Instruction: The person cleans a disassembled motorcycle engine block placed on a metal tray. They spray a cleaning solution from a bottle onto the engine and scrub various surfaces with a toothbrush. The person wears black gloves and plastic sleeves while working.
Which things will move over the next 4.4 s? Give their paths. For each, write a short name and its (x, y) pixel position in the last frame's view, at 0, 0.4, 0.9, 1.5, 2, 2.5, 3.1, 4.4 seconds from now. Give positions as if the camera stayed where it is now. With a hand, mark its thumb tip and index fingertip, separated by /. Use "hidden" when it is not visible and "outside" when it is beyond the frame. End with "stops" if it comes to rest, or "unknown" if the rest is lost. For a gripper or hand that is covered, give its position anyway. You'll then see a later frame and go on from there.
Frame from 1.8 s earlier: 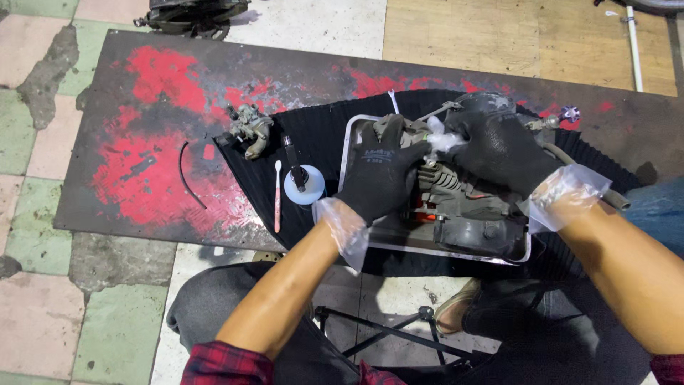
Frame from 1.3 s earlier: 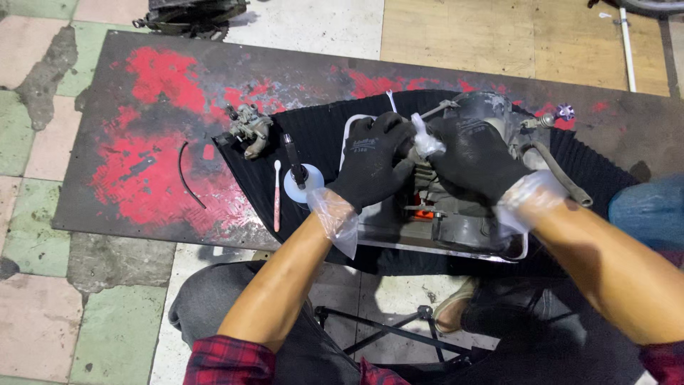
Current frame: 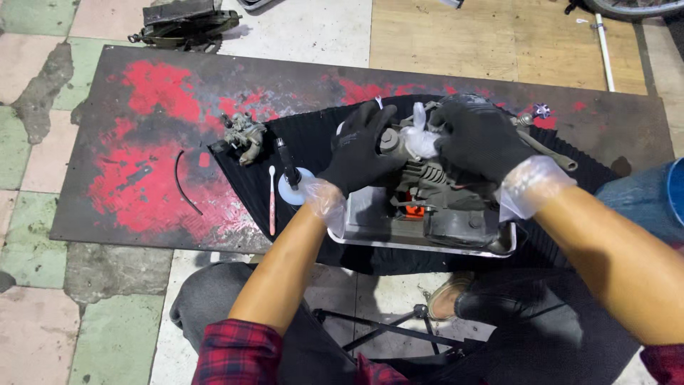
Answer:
crumpled white plastic wad: (419, 138) (417, 145) (415, 153) (417, 151) (415, 149) (414, 147) (415, 153) (413, 158)
left hand: (404, 161)/(392, 104) (412, 156)/(412, 137) (410, 165)/(409, 137) (405, 149)/(406, 129) (408, 147)/(408, 137) (395, 141)/(400, 123) (405, 158)/(407, 140) (370, 125)/(370, 122)
right hand: (437, 144)/(437, 120) (414, 170)/(395, 115) (412, 144)/(426, 152) (420, 143)/(425, 132) (422, 185)/(402, 115) (406, 143)/(423, 131) (423, 141)/(434, 146) (406, 151)/(428, 163)

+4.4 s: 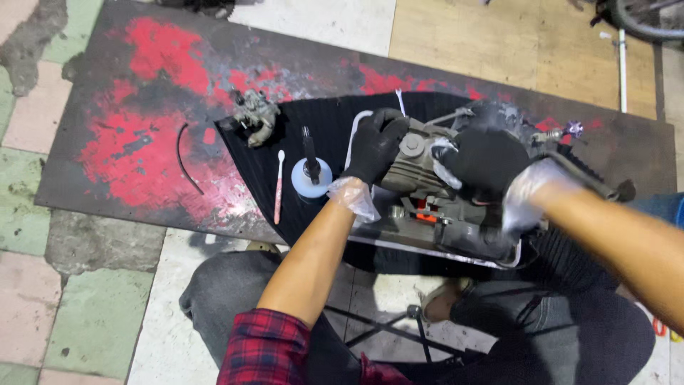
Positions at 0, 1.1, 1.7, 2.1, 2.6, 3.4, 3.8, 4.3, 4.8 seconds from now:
right hand: (440, 155)/(459, 169) (438, 156)/(451, 154) (452, 154)/(454, 150) (445, 154)/(448, 155) (467, 173)/(462, 160) (450, 161)/(450, 170) (457, 160)/(483, 147) (450, 160)/(449, 161) (451, 150)/(472, 144)

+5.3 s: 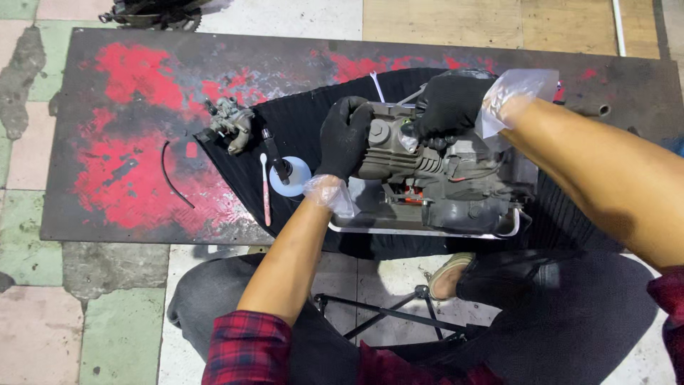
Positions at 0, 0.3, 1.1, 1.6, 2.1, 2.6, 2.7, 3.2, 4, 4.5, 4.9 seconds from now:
light blue spray bottle with black trigger: (289, 174) (289, 174) (289, 174) (289, 174) (289, 174) (297, 170) (291, 167) (371, 237) (464, 308) stops
crumpled white plastic wad: (408, 136) (409, 132) (405, 138) (402, 132) (430, 134) stops
left hand: (367, 108)/(365, 106) (366, 106)/(365, 104) (365, 108)/(363, 107) (361, 105)/(362, 104) (374, 132)/(357, 110) (314, 179)/(277, 154) (313, 173)/(280, 147) (375, 249)/(366, 235) (478, 328)/(453, 281) (472, 325)/(448, 275) (470, 329)/(447, 277)
right hand: (423, 134)/(436, 128) (408, 135)/(425, 124) (408, 135)/(426, 127) (400, 134)/(413, 122) (409, 212)/(416, 192) (354, 278)/(358, 256) (342, 283)/(346, 258) (346, 239)/(366, 192) (442, 264)/(453, 233) (443, 262)/(455, 229) (445, 264)/(459, 226)

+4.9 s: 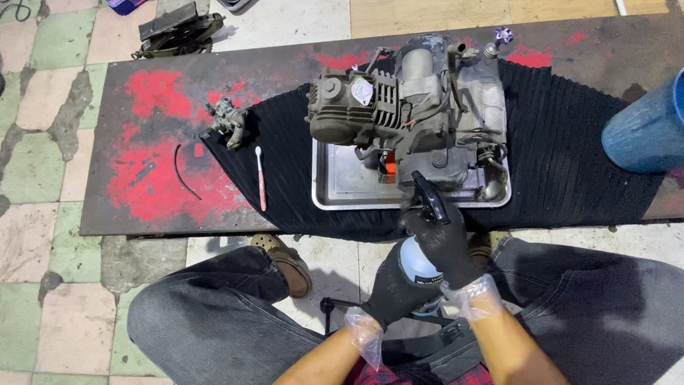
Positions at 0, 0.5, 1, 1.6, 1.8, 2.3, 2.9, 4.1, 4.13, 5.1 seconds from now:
light blue spray bottle with black trigger: (421, 259) (422, 260) (420, 261) (408, 258) (402, 255) (392, 243) (400, 235) (392, 235) (390, 236) (418, 266)
left hand: (443, 288)/(420, 241) (442, 287)/(419, 241) (442, 288)/(418, 239) (434, 289)/(413, 241) (427, 282)/(405, 236) (419, 269)/(398, 224) (424, 264)/(408, 217) (406, 264)/(415, 220) (405, 263)/(415, 220) (438, 294)/(434, 250)
right hand: (406, 221)/(415, 182) (406, 220)/(415, 190) (406, 214)/(410, 195) (393, 220)/(396, 192) (386, 218)/(392, 187) (373, 193)/(373, 172) (390, 182)/(388, 146) (389, 173)/(402, 152) (389, 173)/(402, 152) (419, 202)/(424, 180)

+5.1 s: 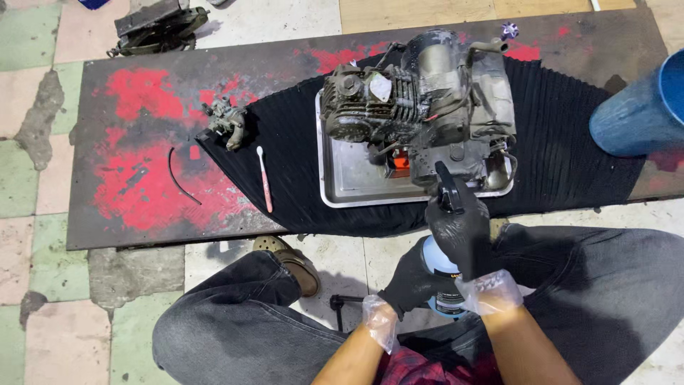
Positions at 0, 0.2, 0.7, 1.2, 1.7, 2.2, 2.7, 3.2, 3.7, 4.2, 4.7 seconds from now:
light blue spray bottle with black trigger: (441, 260) (450, 258) (483, 245) (542, 232) (561, 222) (560, 215) (558, 211) (554, 226) (543, 225) (538, 235) (533, 243)
left hand: (457, 285)/(449, 243) (464, 292)/(450, 242) (507, 276)/(475, 224) (506, 256)/(474, 214) (455, 194)/(456, 157) (448, 196)/(452, 157) (450, 194)/(454, 155) (450, 192)/(458, 152) (448, 193)/(456, 152) (443, 187)/(448, 148) (416, 193)/(394, 156)
right hand: (437, 197)/(443, 175) (445, 216)/(458, 176) (478, 201)/(484, 166) (509, 185)/(501, 153) (511, 178)/(505, 164) (521, 175)/(515, 153) (530, 171)/(521, 135) (515, 184)/(510, 156) (515, 183)/(509, 162) (508, 189)/(506, 157) (498, 212)/(493, 183)

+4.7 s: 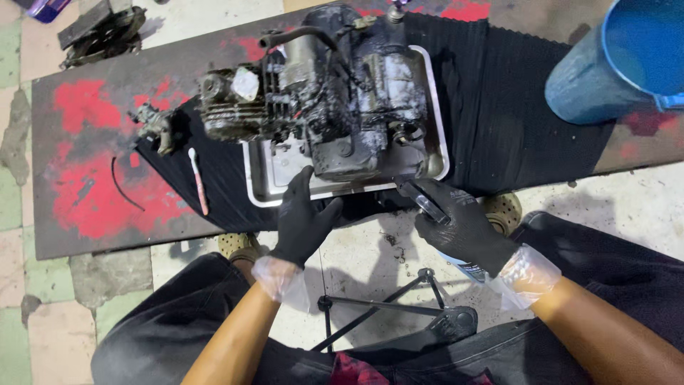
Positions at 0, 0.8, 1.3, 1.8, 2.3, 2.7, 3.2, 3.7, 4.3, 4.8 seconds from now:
light blue spray bottle with black trigger: (454, 251) (393, 273) (360, 266) (359, 217) (333, 213) (315, 223) (323, 207) (259, 214) (162, 215) (219, 226)
left hand: (339, 202)/(309, 166) (348, 208)/(318, 180) (338, 222)/(324, 215) (333, 223)/(323, 220) (325, 235)/(323, 234) (318, 236)/(317, 234) (320, 214)/(279, 190) (269, 208)/(249, 175) (178, 197)/(173, 160) (209, 191)/(212, 182)
right hand: (417, 218)/(410, 186) (364, 218)/(359, 191) (345, 214)/(348, 187) (341, 208)/(342, 192) (320, 199)/(314, 188) (300, 190)/(291, 177) (293, 190)/(300, 161) (232, 220)/(253, 178) (193, 236)/(219, 181) (224, 244)/(249, 218)

